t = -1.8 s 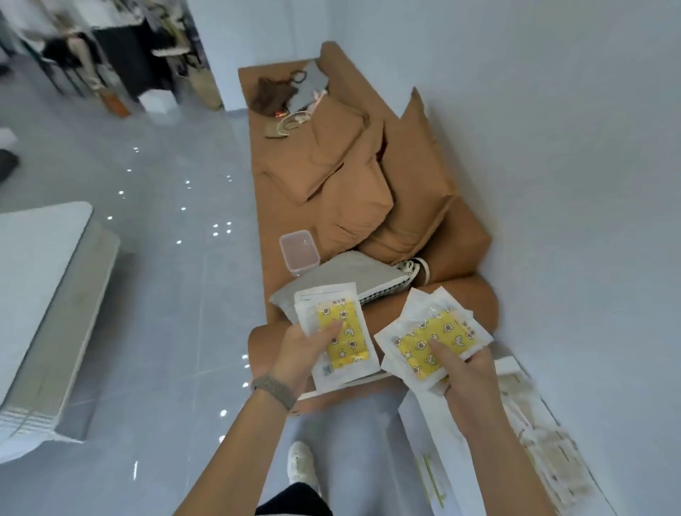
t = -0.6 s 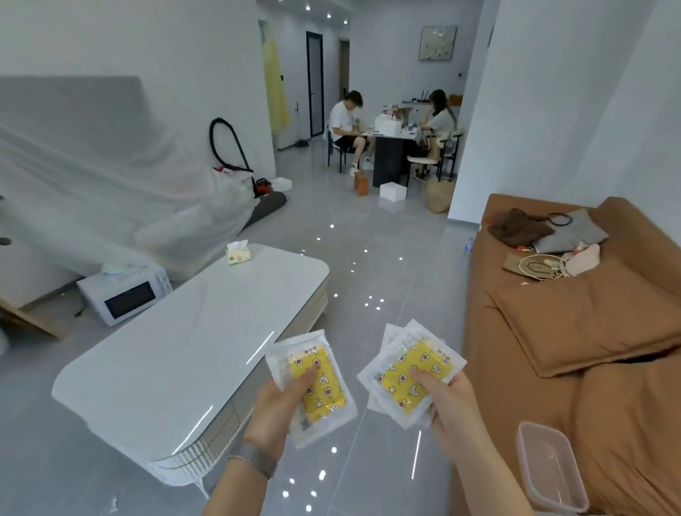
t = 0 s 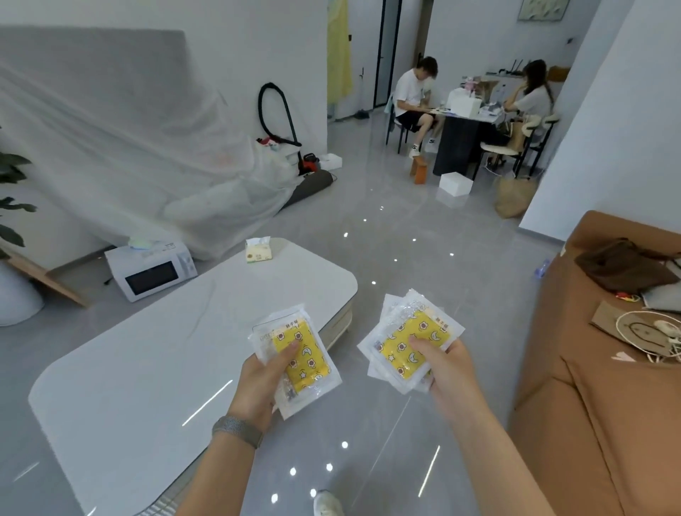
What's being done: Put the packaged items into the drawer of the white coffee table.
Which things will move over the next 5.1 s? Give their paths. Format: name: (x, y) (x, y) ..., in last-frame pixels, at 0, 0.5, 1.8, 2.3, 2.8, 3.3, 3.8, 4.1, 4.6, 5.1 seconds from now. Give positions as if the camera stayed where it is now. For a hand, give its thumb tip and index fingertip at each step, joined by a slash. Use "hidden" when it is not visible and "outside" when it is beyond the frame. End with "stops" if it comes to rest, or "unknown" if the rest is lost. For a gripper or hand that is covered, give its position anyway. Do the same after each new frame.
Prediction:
stack of yellow-and-white packets: (297, 360) (314, 287) (274, 402) (278, 399) (276, 399) (276, 402) (277, 408) (278, 408) (274, 407) (283, 385)
fanned bunch of yellow-and-white packets: (411, 342) (376, 259) (299, 382) (289, 392) (292, 392) (310, 407) (308, 360) (307, 362) (305, 362) (311, 365)
white coffee table drawer: (275, 387) (275, 387) (275, 387) (276, 384) (278, 383) (300, 392) (308, 395) stops
left hand: (298, 344)/(300, 340) (311, 279)/(312, 279) (272, 395)/(271, 394) (276, 391)/(274, 389) (275, 393)/(275, 391) (277, 396)/(276, 394) (279, 402)/(277, 400) (280, 401)/(278, 400) (275, 399)/(274, 398) (282, 382)/(281, 378)
right hand: (407, 342)/(409, 327) (374, 258)/(372, 247) (297, 382)/(294, 379) (281, 389)/(279, 385) (283, 389)/(281, 386) (302, 404)/(299, 402) (304, 355)/(298, 354) (305, 363)/(299, 357) (306, 361)/(307, 355) (284, 386)/(276, 386)

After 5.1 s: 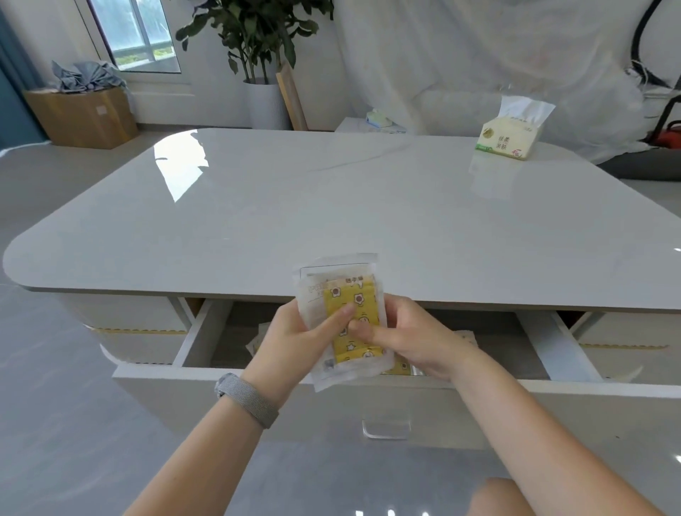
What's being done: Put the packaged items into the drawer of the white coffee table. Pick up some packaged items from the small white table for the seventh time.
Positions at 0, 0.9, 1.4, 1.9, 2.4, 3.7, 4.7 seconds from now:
stack of yellow-and-white packets: (347, 319) (446, 349) (434, 342) hidden hidden hidden hidden
white coffee table drawer: (387, 415) (387, 415) (392, 411) (385, 348) (396, 327) (396, 327) hidden
left hand: (348, 306)/(356, 299) (350, 381)/(328, 381) (349, 373)/(326, 304) (329, 327)/(313, 290) (322, 314)/(312, 294) unknown
right hand: (345, 320)/(336, 310) (447, 344)/(468, 346) (443, 350)/(447, 308) (411, 322)/(428, 285) (413, 316)/(428, 285) unknown

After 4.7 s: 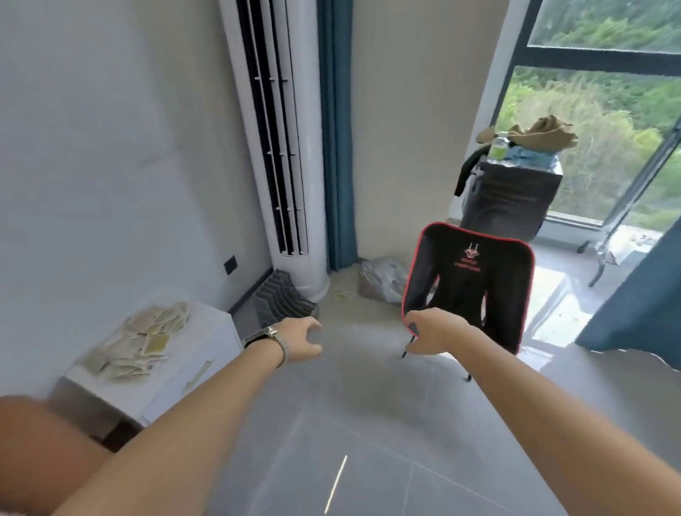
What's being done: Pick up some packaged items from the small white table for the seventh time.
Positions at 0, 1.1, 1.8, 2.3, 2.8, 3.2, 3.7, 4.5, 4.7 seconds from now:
small bunch of yellow-faced packets: (155, 344) (155, 344) (153, 342) (152, 335) (129, 355) (122, 362) (131, 355) (98, 372) (101, 372)
left hand: (319, 349)/(321, 327) (129, 308)/(122, 307) (136, 353)/(134, 354) (137, 340)/(130, 347) (128, 351)/(129, 355) (122, 360)/(117, 358) (126, 352)/(133, 353) (96, 363)/(98, 376) (101, 366)/(101, 375)
right hand: (407, 347)/(404, 321) (187, 274)/(182, 275) (154, 342)/(170, 343) (155, 344)/(159, 345) (139, 339)/(140, 333) (132, 360)/(138, 342) (133, 318)/(139, 319) (136, 347)/(107, 345) (133, 351)/(114, 347)

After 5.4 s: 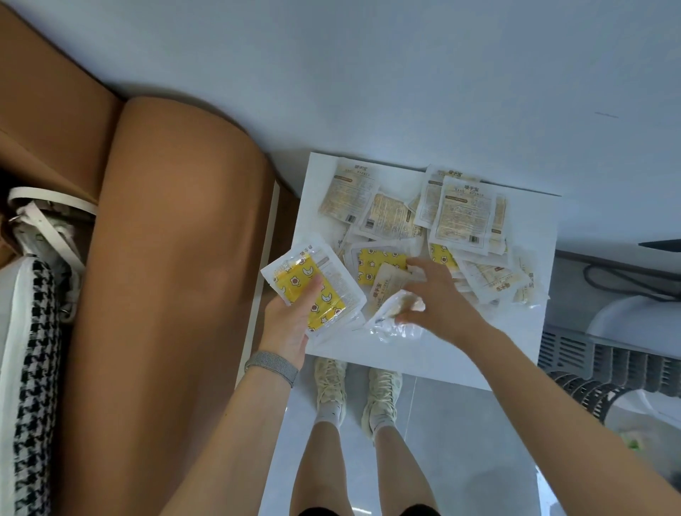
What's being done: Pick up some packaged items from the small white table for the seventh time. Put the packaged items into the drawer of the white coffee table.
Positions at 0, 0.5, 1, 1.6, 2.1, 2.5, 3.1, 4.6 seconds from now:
small bunch of yellow-faced packets: (313, 288) (331, 297) (332, 323) hidden hidden hidden hidden outside
bunch of white packets with beige labels: (396, 303) (399, 309) (475, 316) hidden hidden hidden hidden outside
left hand: (324, 279)/(321, 270) (343, 287)/(338, 278) (348, 311)/(344, 298) unknown
right hand: (391, 322)/(396, 301) (392, 341)/(396, 317) (450, 289)/(461, 270) unknown

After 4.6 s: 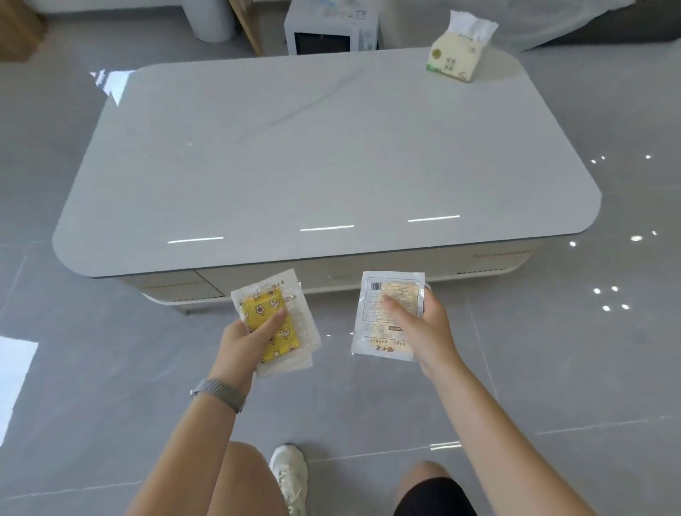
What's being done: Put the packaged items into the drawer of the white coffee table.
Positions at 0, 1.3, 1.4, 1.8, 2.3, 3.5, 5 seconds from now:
white coffee table drawer: (338, 272) (348, 281) (349, 291) (352, 333) (351, 360) stops
small bunch of yellow-faced packets: (275, 323) (265, 300) (266, 301) (272, 299) (290, 287) (334, 278) (430, 306)
bunch of white packets with beige labels: (388, 315) (334, 346) (339, 354) (356, 396) (368, 324) (382, 354) (382, 354)
left hand: (284, 309)/(286, 311) (269, 297)/(270, 295) (271, 297)/(271, 294) (279, 297)/(279, 290) (295, 283)/(296, 279) (334, 289)/(328, 268) (360, 338)/(350, 323)
right hand: (384, 297)/(392, 290) (333, 317)/(333, 304) (334, 328)/(336, 305) (347, 371)/(329, 336) (370, 276)/(369, 248) (359, 281)/(353, 276) (429, 277)/(421, 262)

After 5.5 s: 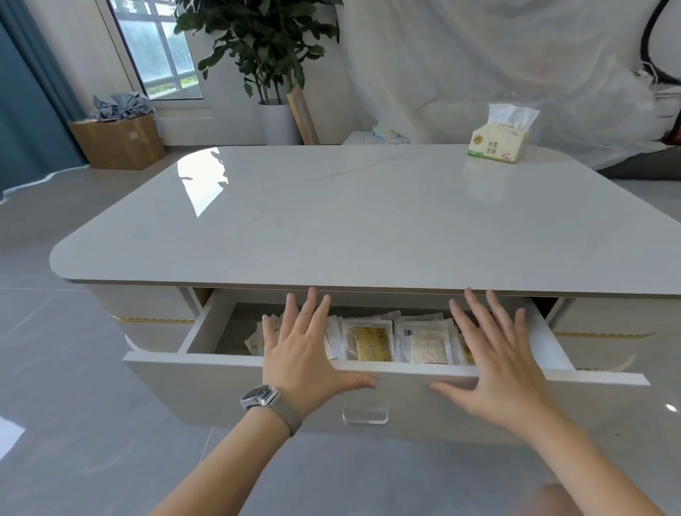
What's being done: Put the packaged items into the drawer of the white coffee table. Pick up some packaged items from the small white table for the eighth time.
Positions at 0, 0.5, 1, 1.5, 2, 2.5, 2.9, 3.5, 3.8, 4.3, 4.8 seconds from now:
white coffee table drawer: (368, 403) (369, 350) (361, 321) (361, 321) (361, 321) (361, 321) hidden hidden hidden hidden hidden
left hand: (383, 379)/(325, 288) (338, 323)/(315, 275) (322, 304)/(308, 280) (319, 299)/(309, 282) (313, 131)/(325, 111) unknown
right hand: (429, 383)/(451, 301) (418, 331)/(449, 285) (425, 309)/(455, 288) (426, 322)/(450, 287) (466, 138)/(454, 133) unknown

